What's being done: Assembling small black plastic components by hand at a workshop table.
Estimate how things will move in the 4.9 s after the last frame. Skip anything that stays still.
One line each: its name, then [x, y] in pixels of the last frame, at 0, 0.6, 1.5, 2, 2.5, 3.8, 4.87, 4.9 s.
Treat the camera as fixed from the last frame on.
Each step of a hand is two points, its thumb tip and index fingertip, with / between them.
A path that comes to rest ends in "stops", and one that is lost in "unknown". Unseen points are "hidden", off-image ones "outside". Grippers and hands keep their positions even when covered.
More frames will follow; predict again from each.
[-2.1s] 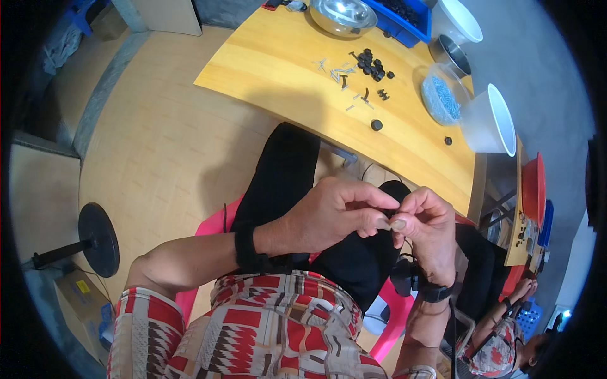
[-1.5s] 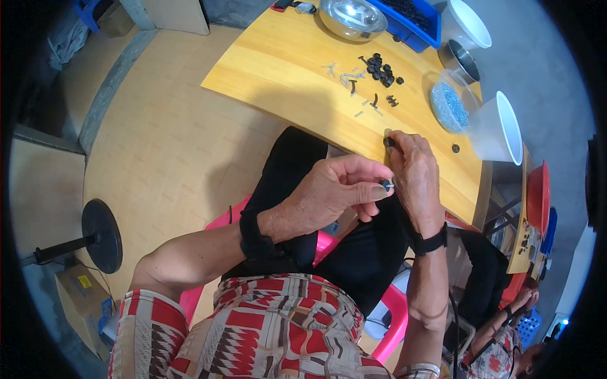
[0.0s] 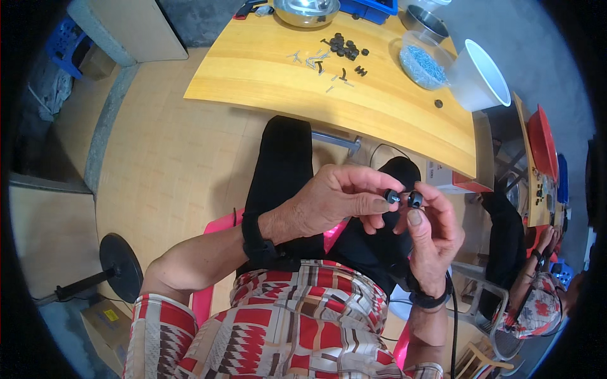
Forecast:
black plastic insert with pin: [392, 197] [392, 203] [396, 200] [398, 208] [399, 215] [393, 204] hidden hidden
round black plastic cap: [414, 199] [404, 201] [412, 203] [407, 210] [407, 216] [400, 205] [401, 195] [401, 195]
left hand: [384, 204]/[397, 188] [384, 214]/[393, 194] [385, 205]/[394, 190] [388, 217]/[396, 199] [388, 222]/[397, 204] [387, 214]/[391, 199] [386, 205]/[388, 191] [387, 207]/[389, 192]
right hand: [410, 215]/[418, 186] [395, 212]/[411, 192] [403, 218]/[415, 192] [398, 224]/[415, 197] [395, 232]/[411, 203] [390, 226]/[409, 189] [391, 205]/[406, 177] [391, 206]/[407, 178]

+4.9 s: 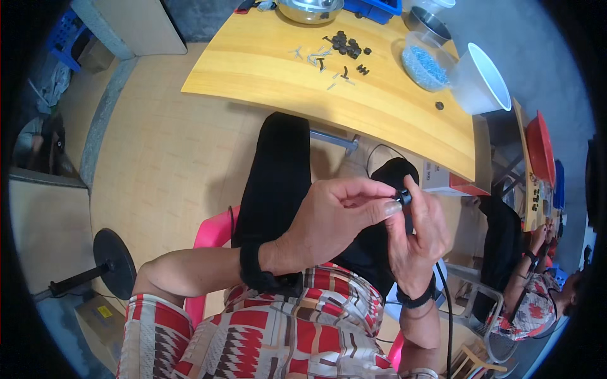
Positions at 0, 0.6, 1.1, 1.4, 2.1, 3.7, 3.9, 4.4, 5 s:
round black plastic cap: [404, 197] [406, 201] [408, 206] [398, 195] [399, 190] [415, 220] [415, 220] [416, 223] [412, 224]
left hand: [388, 208]/[390, 193] [388, 212]/[393, 195] [393, 216]/[393, 201] [384, 202]/[389, 193] [379, 192]/[389, 191] [392, 210]/[406, 201] [394, 220]/[408, 202] [392, 224]/[406, 206] [397, 229]/[407, 211]
right hand: [392, 207]/[409, 179] [409, 213]/[414, 184] [398, 218]/[411, 186] [384, 209]/[404, 178] [388, 199]/[401, 175] [408, 230]/[424, 208] [408, 230]/[423, 208] [409, 233]/[424, 212] [403, 235]/[422, 217]

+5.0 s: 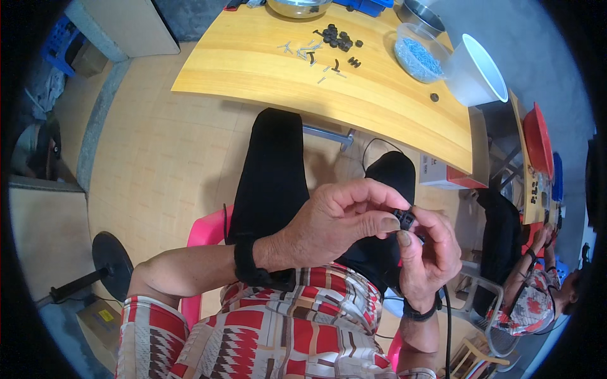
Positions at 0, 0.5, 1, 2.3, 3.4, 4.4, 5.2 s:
round black plastic cap: [407, 220] [408, 222] [412, 228] [395, 198] [412, 198] hidden hidden
left hand: [390, 225]/[402, 206] [390, 231]/[402, 210] [391, 236]/[403, 214] [374, 191]/[388, 199] [380, 191]/[390, 187] [355, 164]/[361, 170] [343, 149]/[350, 155]
right hand: [397, 231]/[417, 212] [396, 237]/[414, 212] [400, 240]/[419, 217] [385, 211]/[400, 186] [394, 207]/[415, 181] [466, 75]/[467, 65] [380, 73]/[378, 63]

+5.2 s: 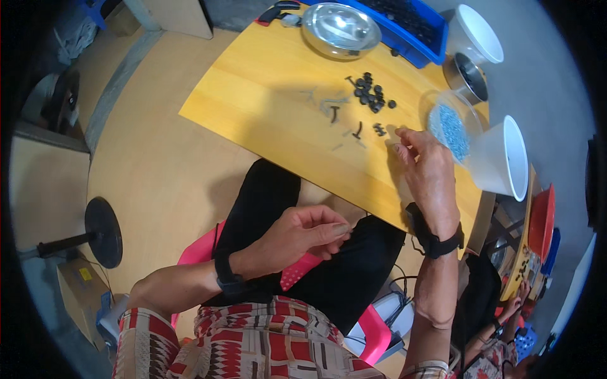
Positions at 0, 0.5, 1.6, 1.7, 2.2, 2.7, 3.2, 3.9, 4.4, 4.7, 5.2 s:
small black plastic insert: [381, 133] [379, 132] [355, 130] [355, 130] [355, 130] [351, 163] [343, 190] [328, 237] hidden hidden hidden
round black plastic cap: hidden hidden [371, 105] [372, 107] [358, 118] stops
left hand: [338, 228]/[344, 231] [344, 225]/[351, 230] [343, 223]/[351, 230] [342, 223]/[350, 230] [341, 220]/[347, 227] [333, 202]/[343, 202] [332, 202]/[338, 189] [349, 234]/[361, 221] [345, 222]/[350, 217] [344, 217]/[347, 213] [309, 181]/[322, 178]
right hand: [403, 150]/[404, 136] [393, 141]/[390, 126] [387, 116]/[386, 104] [387, 118]/[387, 105] [403, 127]/[401, 111] [379, 170]/[383, 151] [412, 164]/[416, 153] [456, 137]/[457, 132] [466, 125]/[466, 127] [461, 131]/[464, 130] [352, 150]/[354, 143]

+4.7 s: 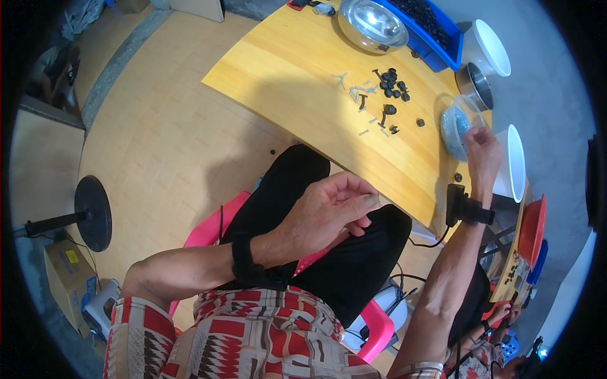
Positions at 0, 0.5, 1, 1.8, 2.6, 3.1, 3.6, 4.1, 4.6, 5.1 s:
small black plastic insert: hidden hidden [354, 190] [359, 206] [349, 178] [353, 187] [348, 180] [353, 185] [335, 168] [336, 187]
round black plastic cap: [390, 109] [390, 109] [390, 109] [390, 109] [388, 104] [409, 108] [400, 147] [411, 138] [352, 195] [334, 209]
small metal spring: [363, 133] [364, 135] [373, 193] [380, 202] hidden hidden hidden hidden hidden hidden
left hand: [371, 199]/[371, 197] [340, 162]/[350, 161] [349, 176]/[366, 174] [356, 185]/[369, 189] [350, 179]/[368, 179] [347, 179]/[365, 181] [348, 170]/[366, 172] [348, 173]/[366, 178] [343, 158]/[358, 162] [348, 166]/[361, 177]
right hand: [470, 134]/[472, 133] [377, 137]/[379, 131] [388, 193]/[391, 191] [398, 188]/[400, 181] [398, 111]/[400, 102] [420, 111]/[413, 109] [403, 155]/[404, 143] [419, 138]/[419, 130] [360, 202]/[370, 178] [344, 219]/[350, 201]

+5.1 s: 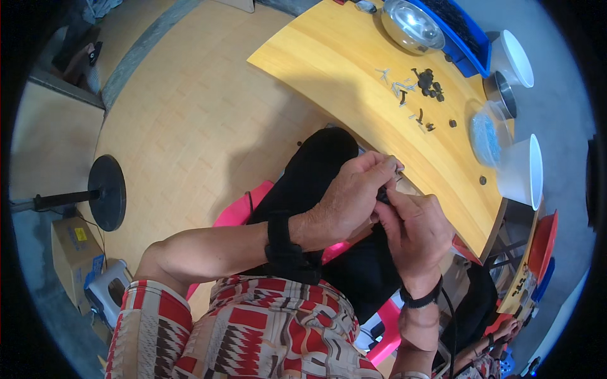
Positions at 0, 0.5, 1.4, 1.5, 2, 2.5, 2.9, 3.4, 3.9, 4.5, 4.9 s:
small black plastic insert: [396, 170] [401, 168] [398, 174] [398, 175] [415, 200] [421, 243] [418, 260] [419, 265] [417, 266] [421, 262] [422, 267]
round black plastic cap: [383, 195] [384, 203] [381, 202] [387, 209] [417, 248] [442, 272] [439, 284] [442, 286] [439, 284] [440, 276] [433, 278]
left hand: [391, 157]/[402, 169] [397, 156]/[406, 175] [396, 161]/[405, 174] [393, 164]/[405, 174] [408, 186]/[420, 200] [414, 239]/[425, 234] [410, 254]/[421, 250] [410, 260]/[425, 255] [408, 258]/[425, 254] [414, 261]/[428, 253] [414, 270]/[426, 258]
right hand: [384, 209]/[395, 190] [389, 212]/[395, 194] [381, 215]/[393, 193] [381, 216]/[389, 195] [396, 245]/[425, 235] [416, 272]/[438, 254] [412, 284]/[436, 267] [425, 289]/[443, 269] [418, 287]/[437, 269] [421, 280]/[439, 261] [413, 282]/[435, 267]

